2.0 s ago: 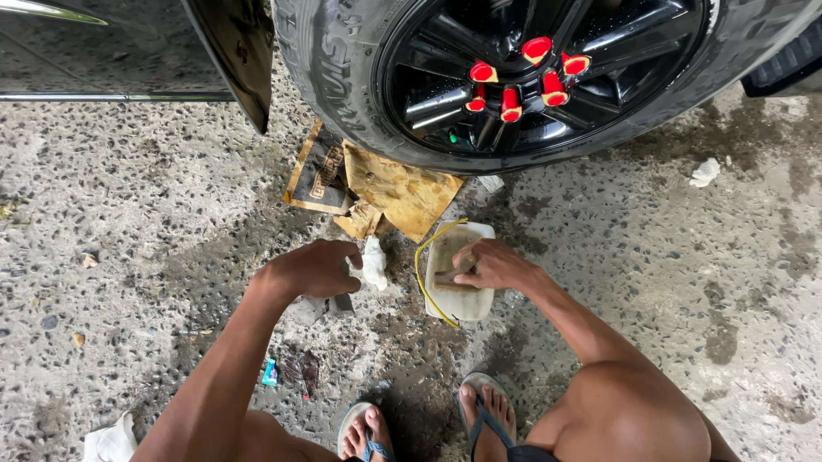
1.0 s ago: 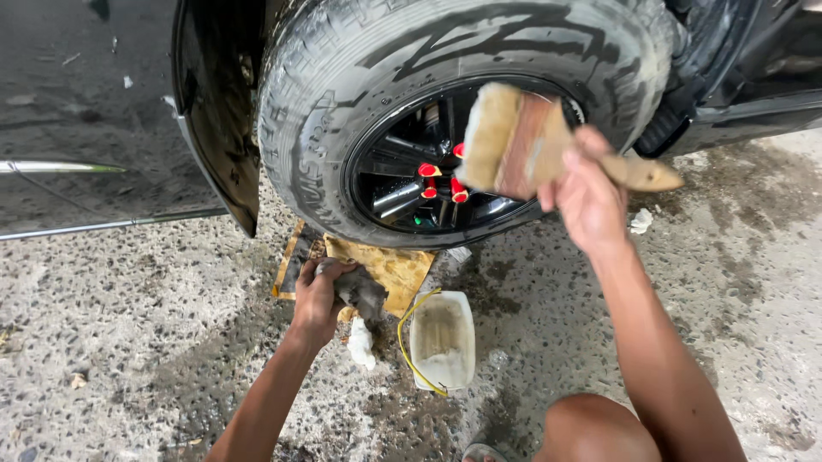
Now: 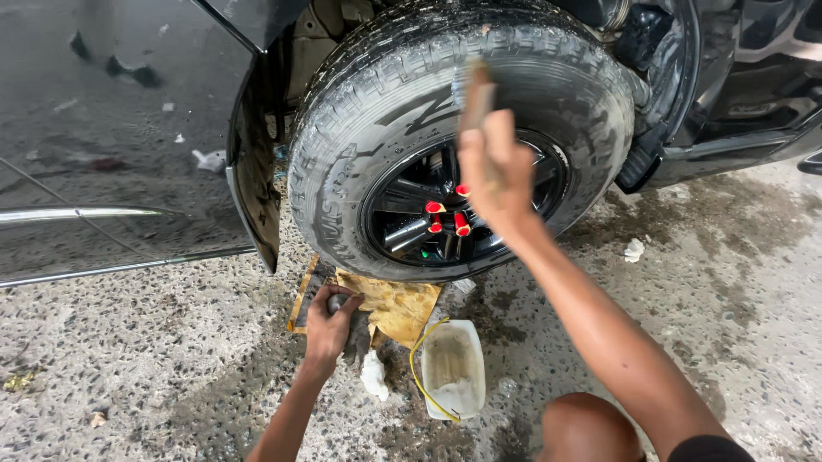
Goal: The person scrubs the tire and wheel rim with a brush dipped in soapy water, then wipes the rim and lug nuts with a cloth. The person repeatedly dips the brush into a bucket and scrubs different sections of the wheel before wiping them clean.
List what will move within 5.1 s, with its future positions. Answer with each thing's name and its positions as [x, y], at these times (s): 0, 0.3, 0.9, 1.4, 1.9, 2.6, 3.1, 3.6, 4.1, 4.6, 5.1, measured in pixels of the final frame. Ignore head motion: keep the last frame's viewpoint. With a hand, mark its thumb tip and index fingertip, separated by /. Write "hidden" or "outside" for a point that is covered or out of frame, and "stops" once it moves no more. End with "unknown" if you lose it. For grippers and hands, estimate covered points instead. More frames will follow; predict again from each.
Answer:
wide wooden paintbrush: [478, 109] [365, 171] [501, 87] [572, 98] [475, 104] [455, 92] [581, 88] [599, 82] [585, 91] [374, 155] [627, 151]
dark gray cloth: [344, 314] [366, 314] [405, 345] [391, 360] [386, 349] [386, 353] [384, 357] [389, 353] [388, 347] [390, 359] [387, 345]
left hand: [367, 299]/[358, 296] [389, 294]/[378, 289] [417, 329]/[418, 329] [414, 324]/[413, 329] [402, 323]/[400, 326] [402, 325]/[399, 325] [401, 326]/[401, 326] [398, 322]/[395, 327] stops
right hand: [465, 135]/[475, 139] [389, 174]/[400, 170] [476, 125]/[488, 115] [579, 108]/[583, 112] [484, 111]/[473, 115] [447, 103]/[452, 111] [595, 94]/[558, 91] [611, 88]/[633, 101] [587, 92]/[589, 100] [389, 187]/[386, 183] [630, 154]/[633, 166]

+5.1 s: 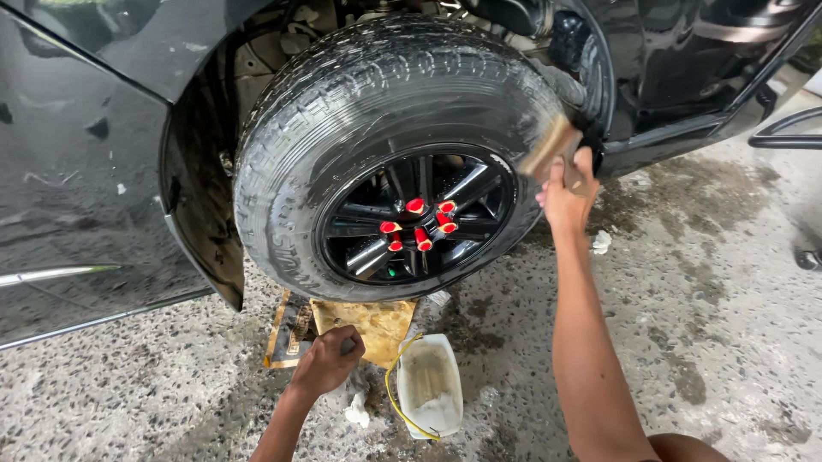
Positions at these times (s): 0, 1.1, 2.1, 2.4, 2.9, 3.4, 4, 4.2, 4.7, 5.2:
wide wooden paintbrush: [557, 154] [431, 135] [530, 97] [558, 134] [497, 121] [557, 178] [478, 120] [548, 149] [545, 178] [555, 217]
dark gray cloth: [347, 375] [358, 380] [359, 376] [355, 373] [353, 377] [347, 369] [348, 349] [347, 345] [345, 350] [348, 374]
right hand: [560, 156]/[565, 168] [432, 154]/[433, 154] [528, 111]/[530, 94] [576, 149]/[566, 140] [503, 124]/[501, 135] [551, 176]/[556, 173] [485, 123]/[480, 135] [556, 154]/[551, 161] [546, 170]/[547, 172] [560, 217]/[565, 210]

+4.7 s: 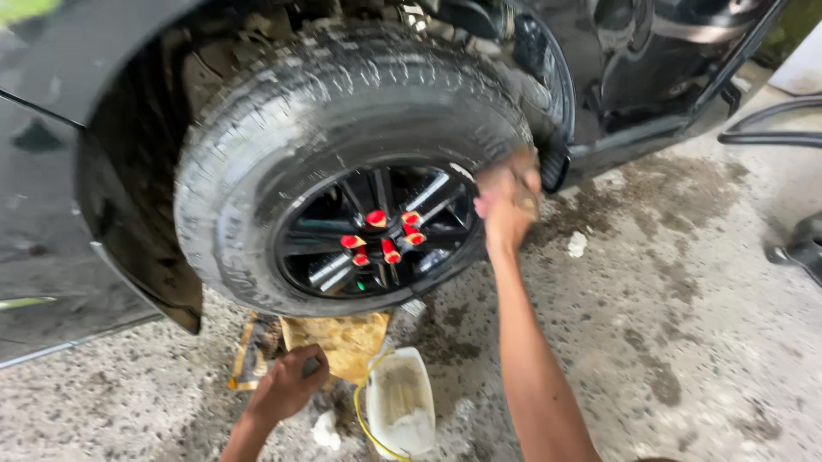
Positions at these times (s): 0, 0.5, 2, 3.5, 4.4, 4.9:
wide wooden paintbrush: [510, 182] [525, 220] [537, 188] [408, 389] [432, 307] [499, 259]
dark gray cloth: [310, 370] [315, 394] [327, 414] [334, 425] [334, 433] outside
white plastic bucket with yellow handle: [399, 402] [399, 402] [399, 402] [399, 402] [372, 399] [279, 438]
left hand: [325, 367]/[323, 375] [333, 371]/[329, 378] [338, 392]/[338, 397] [356, 393]/[353, 391] [357, 388]/[365, 394] [279, 445]/[261, 461]
right hand: [510, 174]/[513, 176] [530, 220]/[534, 213] [548, 202]/[561, 195] [410, 388]/[410, 382] [445, 307]/[434, 310] [508, 273]/[492, 282]

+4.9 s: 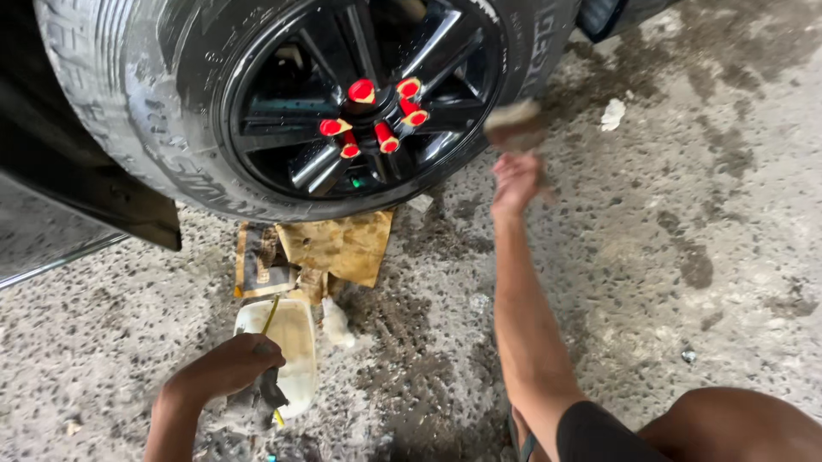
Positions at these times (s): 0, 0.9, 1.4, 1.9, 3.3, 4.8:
wide wooden paintbrush: [519, 139] [583, 30] [501, 160] [482, 172] [458, 169] [127, 69]
dark gray cloth: [257, 400] [285, 382] [278, 393] [275, 396] [289, 389] [289, 368]
white plastic bucket with yellow handle: [280, 353] [314, 350] [317, 360] [311, 356] [325, 363] [312, 379]
left hand: [283, 357]/[265, 375] [310, 351]/[287, 359] [305, 353]/[280, 361] [295, 359]/[271, 359] [309, 358]/[296, 366] [298, 340]/[291, 340]
right hand: [529, 156]/[509, 168] [606, 50]/[597, 49] [512, 165]/[500, 164] [484, 174]/[472, 184] [442, 182]/[459, 178] [155, 128]/[117, 87]

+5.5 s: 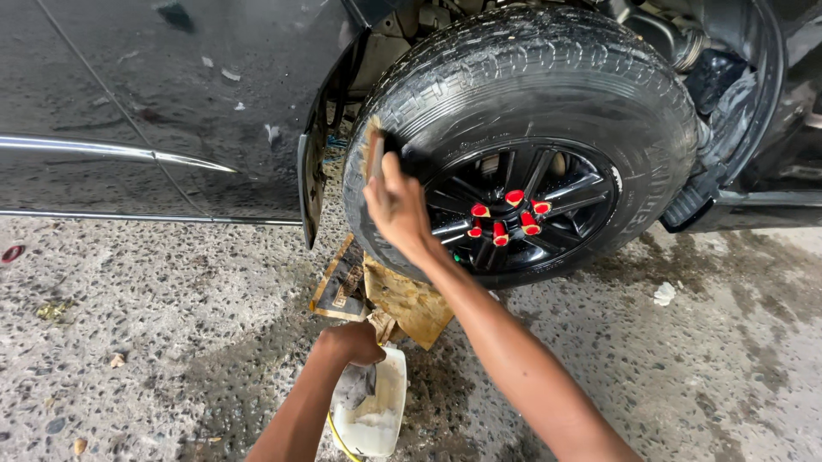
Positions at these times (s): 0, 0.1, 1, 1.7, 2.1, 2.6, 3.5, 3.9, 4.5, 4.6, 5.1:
wide wooden paintbrush: [375, 160] [403, 136] [484, 118] [565, 122] [380, 263] [354, 259] [368, 402] [364, 410] [401, 197] [442, 170] [402, 289]
dark gray cloth: [355, 382] [352, 384] [337, 388] [334, 387] [333, 389] [334, 391] [271, 364] [272, 359] [267, 362] [265, 362] [273, 369]
left hand: [381, 359]/[366, 357] [375, 358]/[361, 356] [358, 357]/[343, 352] [347, 356]/[336, 363] [350, 357]/[340, 354] [348, 356]/[338, 354] [325, 353]/[310, 344] [327, 346]/[310, 337] [317, 350]/[305, 352] [318, 351]/[303, 348] [322, 364]/[309, 344]
right hand: [363, 184]/[369, 180] [404, 152]/[403, 159] [465, 151]/[474, 148] [550, 140]/[562, 142] [390, 276]/[381, 268] [361, 282]/[353, 253] [374, 400]/[370, 397] [367, 411]/[360, 407] [400, 200]/[416, 206] [435, 171]/[459, 178] [412, 309]/[402, 295]

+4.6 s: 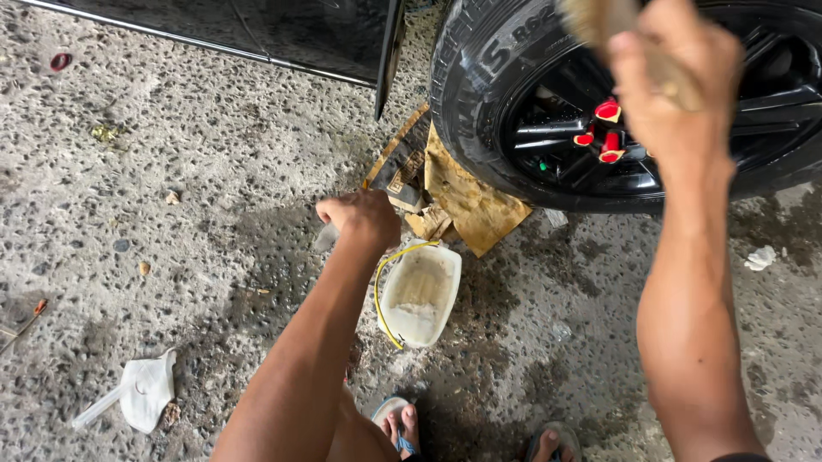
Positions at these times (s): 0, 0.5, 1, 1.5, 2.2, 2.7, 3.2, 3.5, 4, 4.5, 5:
wide wooden paintbrush: [623, 32] [469, 188] [598, 16] [494, 144] [444, 99] [429, 152] [439, 147] [472, 160] [547, 218] [524, 203] [560, 76]
dark gray cloth: [326, 236] [331, 243] [331, 244] [326, 246] [336, 245] [328, 250] [326, 250] [328, 248] [379, 260] [379, 258] [378, 253]
left hand: [382, 238]/[367, 230] [382, 250]/[369, 226] [381, 253]/[368, 226] [381, 257]/[367, 232] [390, 257]/[377, 229] [380, 255]/[365, 228] [379, 260]/[367, 235] [379, 261]/[367, 239] [383, 263]/[375, 247] [380, 263]/[374, 245] [384, 266]/[368, 240]
right hand: [616, 31]/[639, 51] [475, 212]/[468, 195] [566, 64]/[586, 72] [515, 162]/[516, 152] [451, 156]/[445, 123] [423, 180]/[429, 162] [440, 170]/[445, 162] [457, 180]/[466, 185] [525, 209]/[536, 212] [524, 200]/[533, 203] [543, 84]/[547, 96]

